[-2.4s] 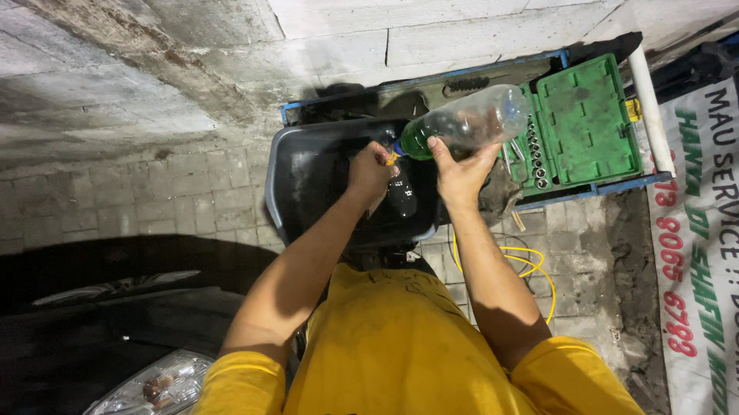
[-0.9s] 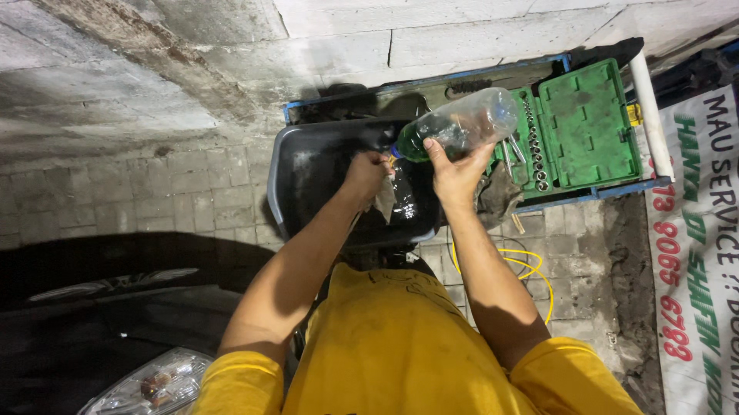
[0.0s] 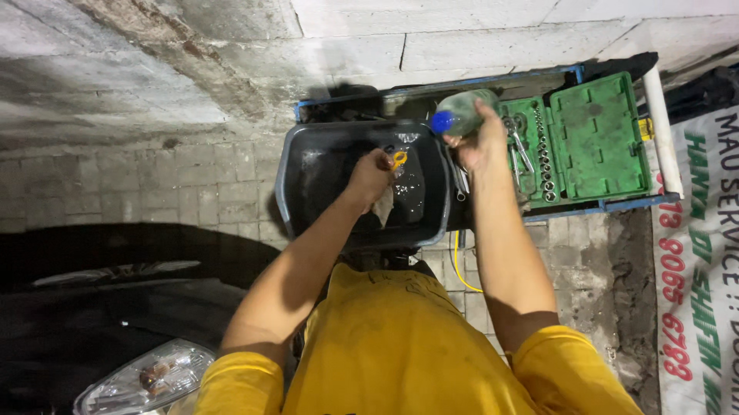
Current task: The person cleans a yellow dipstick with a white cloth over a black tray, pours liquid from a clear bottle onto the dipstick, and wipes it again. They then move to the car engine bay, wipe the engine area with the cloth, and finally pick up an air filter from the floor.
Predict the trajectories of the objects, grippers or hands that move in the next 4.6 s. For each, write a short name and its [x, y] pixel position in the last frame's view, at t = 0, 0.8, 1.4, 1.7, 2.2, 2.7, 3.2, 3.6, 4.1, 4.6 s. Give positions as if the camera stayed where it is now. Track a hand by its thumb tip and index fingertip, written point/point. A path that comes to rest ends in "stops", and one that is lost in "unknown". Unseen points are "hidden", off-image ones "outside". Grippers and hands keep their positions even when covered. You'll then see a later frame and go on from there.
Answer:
clear plastic bottle with blue cap: [464, 113] [423, 88] [416, 91] stops
yellow-handled oil dipstick: [395, 164] [391, 154] [398, 147] [395, 153] [400, 165] [418, 157] [430, 142] [439, 132] [433, 123] [439, 116]
small white rag: [383, 205] [377, 201] [400, 181] [423, 179] [400, 150] [438, 134] [472, 123] [473, 130] [455, 133] [440, 128]
left hand: [398, 176]/[393, 167] [392, 172]/[389, 160] [406, 157]/[398, 152] [403, 163]/[393, 152] [405, 174]/[404, 162] [419, 170]/[422, 158] [416, 156]/[421, 142] [424, 147]/[425, 138] [427, 138]/[434, 107] [435, 136]/[432, 103]
right hand: [479, 97]/[474, 107] [430, 83]/[423, 98] [391, 184]/[396, 171] [430, 181]/[429, 169] [408, 139]/[400, 129] [459, 117]/[448, 114] [513, 100]/[488, 93] [516, 105]/[488, 83] [485, 107]/[451, 91] [505, 127]/[430, 90]

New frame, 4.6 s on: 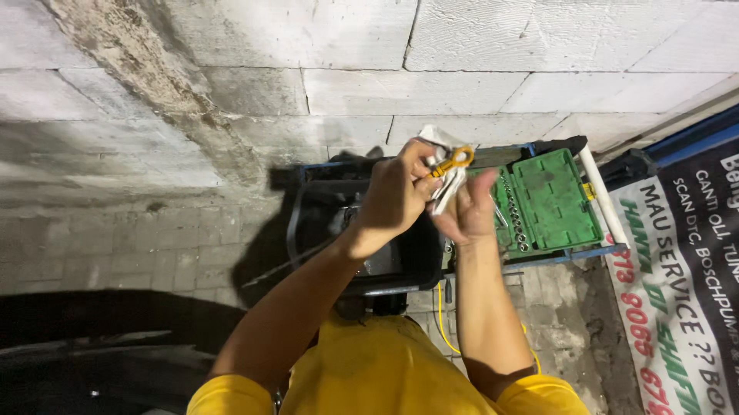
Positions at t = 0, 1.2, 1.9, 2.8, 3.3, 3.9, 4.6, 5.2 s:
yellow-handled oil dipstick: [443, 167] [443, 182] [453, 152] [428, 162] [430, 160] [421, 164] [413, 158] [379, 202]
small white rag: [446, 175] [470, 168] [449, 174] [456, 187] [429, 208] [437, 200] [439, 206] [374, 254]
left hand: [441, 182]/[438, 157] [436, 193]/[441, 183] [428, 186]/[438, 175] [413, 170]/[418, 162] [416, 167]/[418, 159] [408, 165]/[412, 161] [397, 164]/[401, 158] [360, 201]/[364, 199]
right hand: [496, 172]/[436, 148] [502, 137]/[461, 157] [435, 165]/[449, 144] [481, 160]/[453, 158] [425, 181]/[419, 150] [439, 173]/[421, 153] [459, 177]/[437, 186] [372, 219]/[376, 207]

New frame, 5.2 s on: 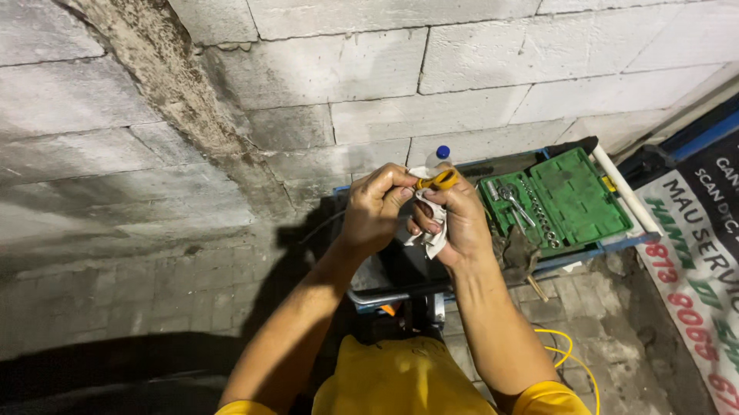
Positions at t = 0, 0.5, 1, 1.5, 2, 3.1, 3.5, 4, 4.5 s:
yellow-handled oil dipstick: [427, 183] [426, 200] [461, 200] [461, 177] [481, 191] [458, 171] [463, 168] [462, 158] [473, 162]
small white rag: [430, 225] [451, 231] [471, 237] [498, 210] [499, 223] [478, 213] [464, 204] [464, 202] [470, 199]
left hand: [411, 184]/[414, 183] [409, 203]/[416, 200] [448, 201]/[453, 205] [451, 190]/[450, 181] [472, 200]/[474, 194] [448, 181]/[446, 173] [455, 176]/[456, 172] [452, 164]/[453, 164] [465, 165]/[465, 168]
right hand: [425, 194]/[427, 184] [457, 204]/[443, 194] [458, 210]/[462, 200] [501, 181]/[488, 189] [489, 193]/[477, 186] [471, 183]/[462, 171] [459, 174]/[451, 176] [457, 177]/[444, 169] [471, 157]/[469, 184]

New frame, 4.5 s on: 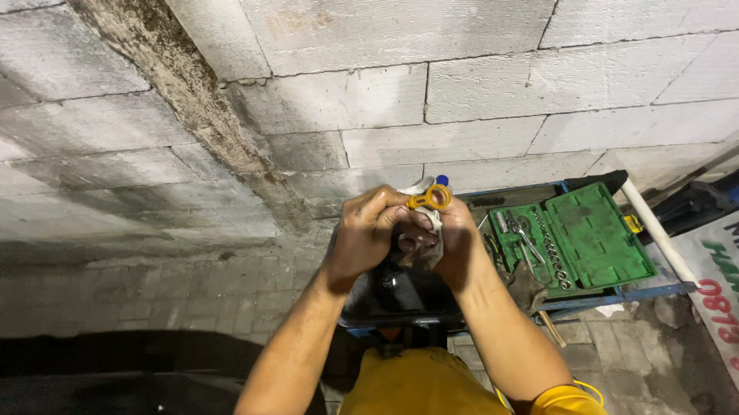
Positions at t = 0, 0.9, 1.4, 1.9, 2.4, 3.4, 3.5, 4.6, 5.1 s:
yellow-handled oil dipstick: [419, 201] [419, 201] [436, 180] [453, 195] [543, 208] outside outside hidden hidden
small white rag: [426, 234] [430, 232] [419, 231] [442, 223] [441, 341] outside outside outside outside
left hand: [410, 203]/[412, 206] [403, 205]/[415, 209] [413, 199]/[406, 187] [444, 215]/[443, 186] [452, 299]/[456, 314] outside outside unknown
right hand: [428, 194]/[426, 220] [431, 199]/[435, 221] [420, 187]/[405, 180] [495, 191]/[454, 163] [607, 141]/[573, 158] [529, 324]/[508, 343] [476, 346]/[461, 373] unknown

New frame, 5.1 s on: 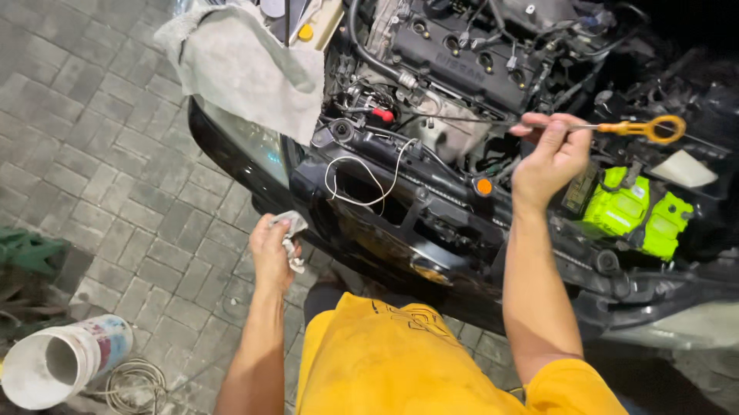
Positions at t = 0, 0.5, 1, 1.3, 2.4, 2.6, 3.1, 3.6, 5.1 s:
yellow-handled oil dipstick: [566, 126] [513, 107] [470, 84] [434, 105] [405, 128] stops
small white rag: [290, 236] [366, 129] [367, 123] [362, 121] [355, 114] [354, 113] [415, 132] [461, 254] [510, 197]
left hand: [288, 221]/[286, 225] [369, 136]/[370, 126] [369, 131]/[369, 124] [365, 127]/[364, 120] [361, 119]/[361, 114] [361, 117]/[360, 111] [426, 153]/[442, 170] [455, 286]/[454, 262] [504, 156]/[536, 155]
right hand: [564, 121]/[553, 120] [510, 111]/[503, 109] [461, 89]/[452, 89] [417, 116]/[414, 112] [409, 133]/[407, 131] [407, 131]/[407, 130] [429, 150]/[416, 146] [471, 248]/[459, 227] [548, 173]/[537, 163]

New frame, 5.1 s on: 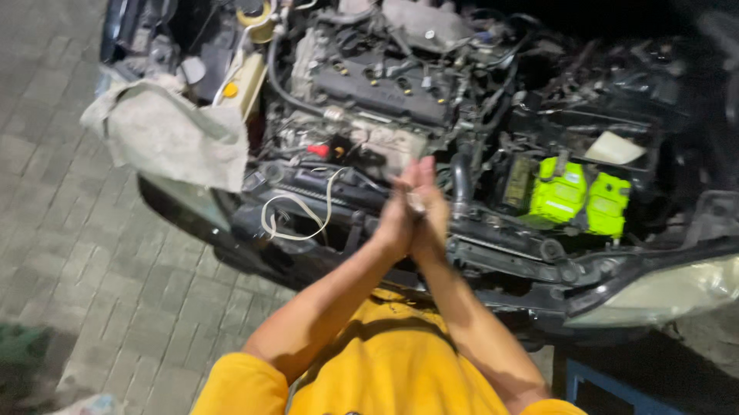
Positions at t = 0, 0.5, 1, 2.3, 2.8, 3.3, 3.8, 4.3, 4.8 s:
small white rag: [415, 203] [384, 194] [308, 173] hidden [190, 175] stops
large grey towel: [171, 136] [171, 136] [124, 160] [255, 228] [281, 182] [248, 191] [303, 227] [289, 201] [314, 292]
left hand: [396, 166]/[431, 160] [231, 140]/[189, 120] [77, 170]/[86, 158] [229, 198]/[224, 185] [226, 262]/[296, 189] [226, 247]/[237, 147] [241, 188]/[264, 129] [299, 223]/[327, 184] [318, 270]/[315, 264]
right hand: [440, 175]/[433, 167] [388, 190]/[394, 172] [299, 180]/[307, 167] [269, 215]/[277, 207] [270, 233]/[300, 186] [288, 207]/[301, 205] [299, 234]/[307, 248] [276, 231]/[284, 153] [339, 187]/[294, 158]

